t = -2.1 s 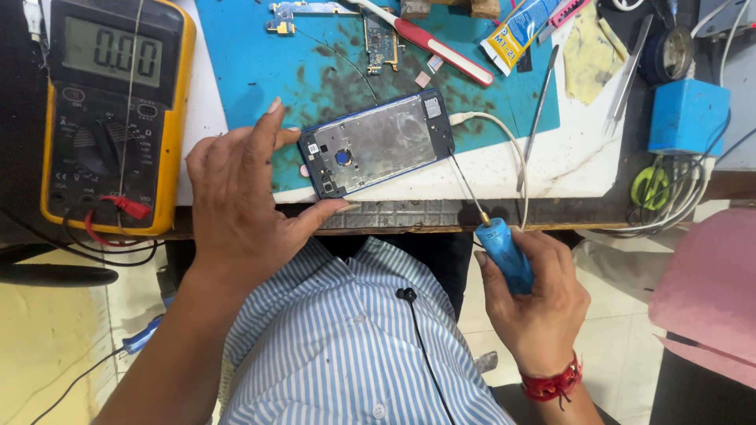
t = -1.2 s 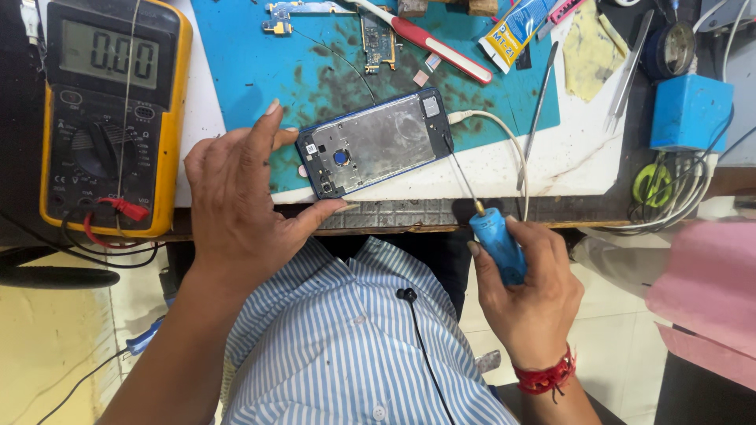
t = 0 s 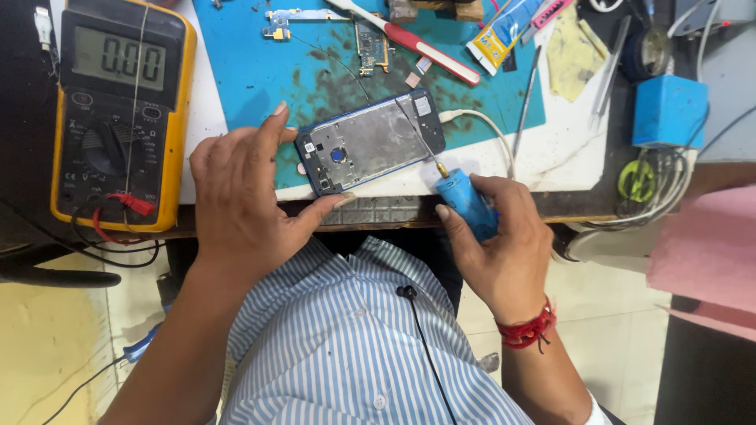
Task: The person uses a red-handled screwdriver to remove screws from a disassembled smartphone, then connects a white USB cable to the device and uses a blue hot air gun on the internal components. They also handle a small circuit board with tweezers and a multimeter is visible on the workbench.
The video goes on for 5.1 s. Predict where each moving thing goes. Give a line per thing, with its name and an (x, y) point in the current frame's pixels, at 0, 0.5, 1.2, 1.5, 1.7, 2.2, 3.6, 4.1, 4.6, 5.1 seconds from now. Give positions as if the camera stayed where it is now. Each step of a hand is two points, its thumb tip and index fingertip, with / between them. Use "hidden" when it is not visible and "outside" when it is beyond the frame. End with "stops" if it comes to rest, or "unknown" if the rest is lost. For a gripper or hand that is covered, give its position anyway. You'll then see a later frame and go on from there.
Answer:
blue-handled electric tool: (465, 202) (583, 106) (611, 113) stops
blue-edged smartphone: (371, 142) (363, 147) (379, 146) (382, 140) (382, 140) (395, 148) (437, 197) (444, 189) (437, 182) (432, 178)
white USB cable: (506, 146) (506, 146) (506, 146) (506, 146) (506, 146) (506, 146) (566, 182) (613, 122) (608, 126) (598, 125)
red rubber band: hidden hidden (509, 19) (426, 190) (427, 217) (513, 182) (479, 214) (506, 201) (510, 194) (506, 192)
left hand: (343, 207)/(278, 112) (365, 210)/(354, 136) (396, 215)/(394, 153) (423, 210)/(425, 184) (391, 196)/(390, 184) (398, 195)/(399, 135) (420, 198)/(424, 191) (406, 216)/(406, 150) (387, 214)/(385, 177) (380, 209)/(373, 150)
right hand: (448, 210)/(479, 184) (563, 119)/(603, 98) (500, 31)/(516, 11) (445, 199)/(441, 176) (465, 248)/(464, 252) (478, 191)/(520, 129) (466, 209)/(451, 194) (517, 177)/(484, 180) (521, 168)/(492, 179) (516, 168)/(488, 180)

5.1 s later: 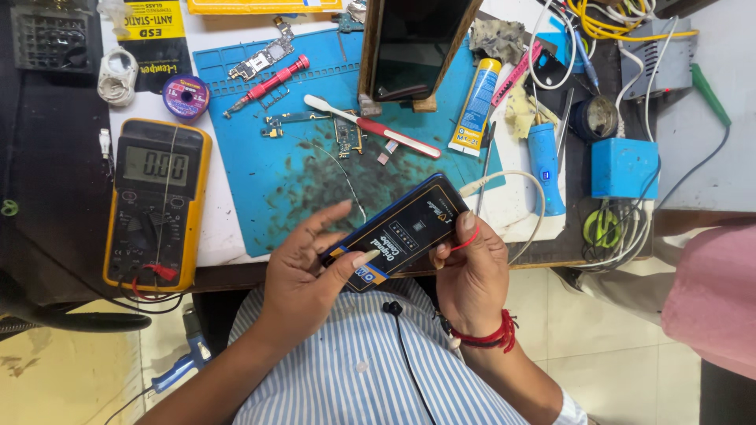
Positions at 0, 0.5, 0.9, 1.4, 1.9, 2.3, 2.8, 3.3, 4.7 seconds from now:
blue-edged smartphone: (396, 234) (387, 256) (388, 256) (391, 254) (389, 254) (396, 245) (349, 212) (349, 226) (300, 202)
white USB cable: (533, 181) (506, 174) (500, 170) (500, 167) (503, 168) (523, 172) (478, 223) (431, 317) (349, 291)
red rubber band: (469, 240) (455, 244) (447, 236) (453, 236) (457, 236) (472, 230) (453, 257) (412, 261) (405, 242)
left hand: (358, 260)/(352, 212) (344, 226)/(398, 233) (356, 217)/(416, 240) (356, 221)/(415, 237) (354, 218)/(416, 237) (357, 239)/(403, 231) (319, 215)/(320, 204) (334, 207)/(340, 189) (229, 164)/(331, 176)
right hand: (475, 218)/(453, 230) (454, 224)/(438, 231) (442, 225)/(425, 230) (444, 225)/(430, 217) (449, 223)/(438, 207) (467, 217)/(456, 209) (446, 246)/(438, 238) (396, 265)/(383, 245) (393, 236)/(394, 223)

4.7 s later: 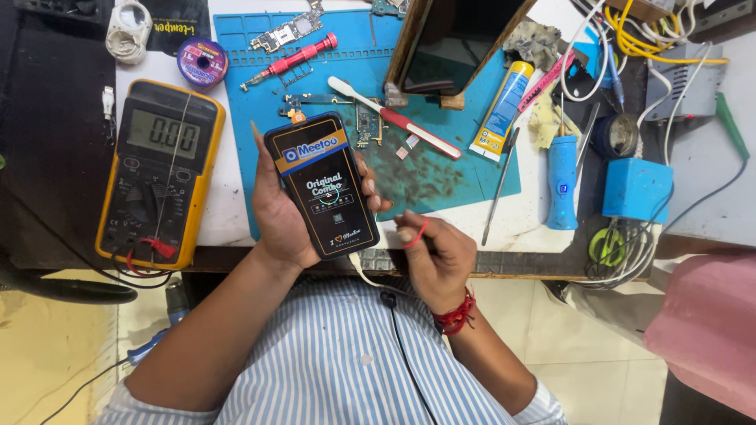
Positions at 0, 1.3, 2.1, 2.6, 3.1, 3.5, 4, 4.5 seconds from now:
red rubber band: (417, 235) (403, 240) stops
right hand: (405, 227)/(407, 214) (386, 237)/(395, 222) stops

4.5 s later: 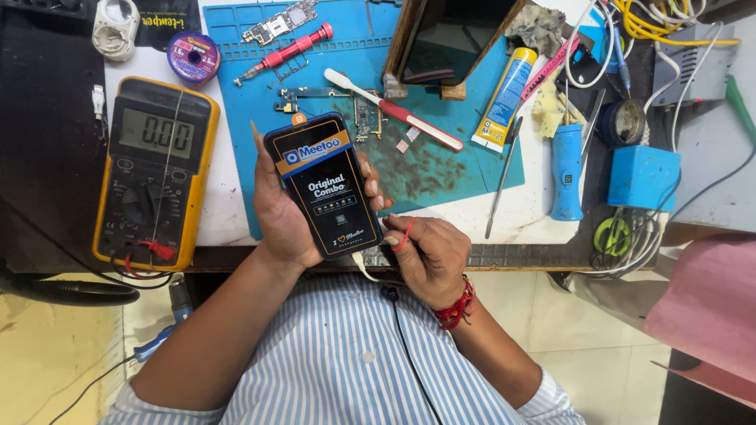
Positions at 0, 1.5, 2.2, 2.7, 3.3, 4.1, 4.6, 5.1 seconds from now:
blue-edged smartphone: (323, 185) (330, 183) (375, 179) (408, 207) (302, 61) (432, 209) (422, 220) (431, 230)
white USB cable: (374, 279) (380, 278) (403, 273) (396, 278) (433, 207) (403, 297) (395, 305) (390, 310)
red rubber band: (405, 236) (385, 231) (427, 206) (456, 190) (406, 146) (464, 221) (433, 226) (443, 238)
left hand: (246, 140)/(355, 159) (256, 137)/(366, 162) (377, 211)/(390, 186) (394, 226)/(405, 208) (298, 80)/(305, 58) (419, 237)/(435, 220) (410, 246)/(426, 230) (409, 233)/(422, 241)
right hand: (387, 233)/(394, 218) (376, 237)/(366, 211) (389, 262)/(436, 140) (431, 238)/(463, 113) (549, 293)/(515, 308) (436, 244)/(473, 123) (507, 135)/(492, 147) (516, 157)/(495, 167)

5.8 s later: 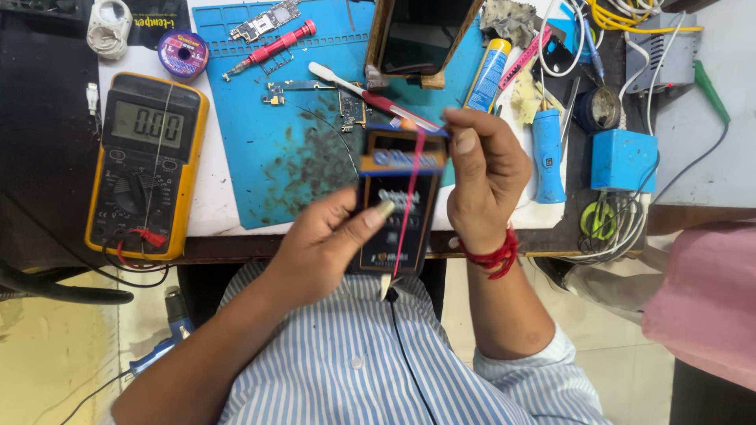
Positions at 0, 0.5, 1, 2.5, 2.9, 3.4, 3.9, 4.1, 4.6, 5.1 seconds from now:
blue-edged smartphone: (398, 202) (342, 154) (346, 155) (386, 174) (391, 169) (436, 154) (525, 63) (518, 68) stops
white USB cable: (385, 289) (389, 256) (388, 249) (415, 284) (417, 286) (440, 262) (507, 203) (479, 202) stops
red rubber band: (409, 203) (353, 152) (359, 154) (400, 170) (405, 167) (453, 158) (535, 65) (526, 69) stops
left hand: (379, 212)/(398, 214) (332, 178)/(353, 175) (341, 188)/(358, 184) (388, 244)/(377, 266) (389, 236)/(375, 262) (392, 243)/(385, 234) (330, 235)/(322, 216) (323, 248)/(316, 230) (334, 258)/(325, 242) (333, 237)/(324, 222)
right hand: (469, 137)/(455, 121) (393, 232)/(406, 209) (397, 230)/(408, 215) (434, 206)/(409, 214) (431, 206)/(411, 210) (467, 196)/(450, 210) (543, 96)/(553, 79) (530, 137)/(553, 120) (410, 214)/(417, 203) (501, 247)/(527, 227)

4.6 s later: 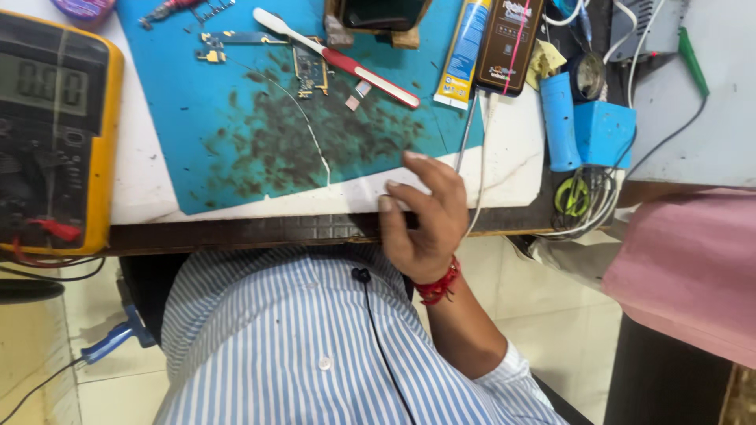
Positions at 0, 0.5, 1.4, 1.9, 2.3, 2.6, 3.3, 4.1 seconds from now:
small L-shaped circuit board: (311, 68) (311, 68) (322, 70) (317, 150) (311, 144) (307, 145) stops
long metal tweezers: (467, 135) (467, 135) (467, 135) (467, 147) (440, 149) (417, 151) (412, 125) (412, 117)
red and white toothbrush: (339, 60) (339, 60) (361, 64) (345, 74) stops
left hand: (306, 252)/(295, 232) (303, 227)/(293, 209) (344, 104)/(310, 35) (337, 180)/(317, 114) (324, 183)/(311, 116) (322, 184)/(316, 117) stops
right hand: (390, 196)/(398, 184) (490, 233)/(517, 213) (544, 212)/(553, 199) (450, 185)/(478, 174) (489, 178)/(463, 150) (382, 164)/(386, 153) (355, 143)/(358, 141) (353, 139)/(357, 141)

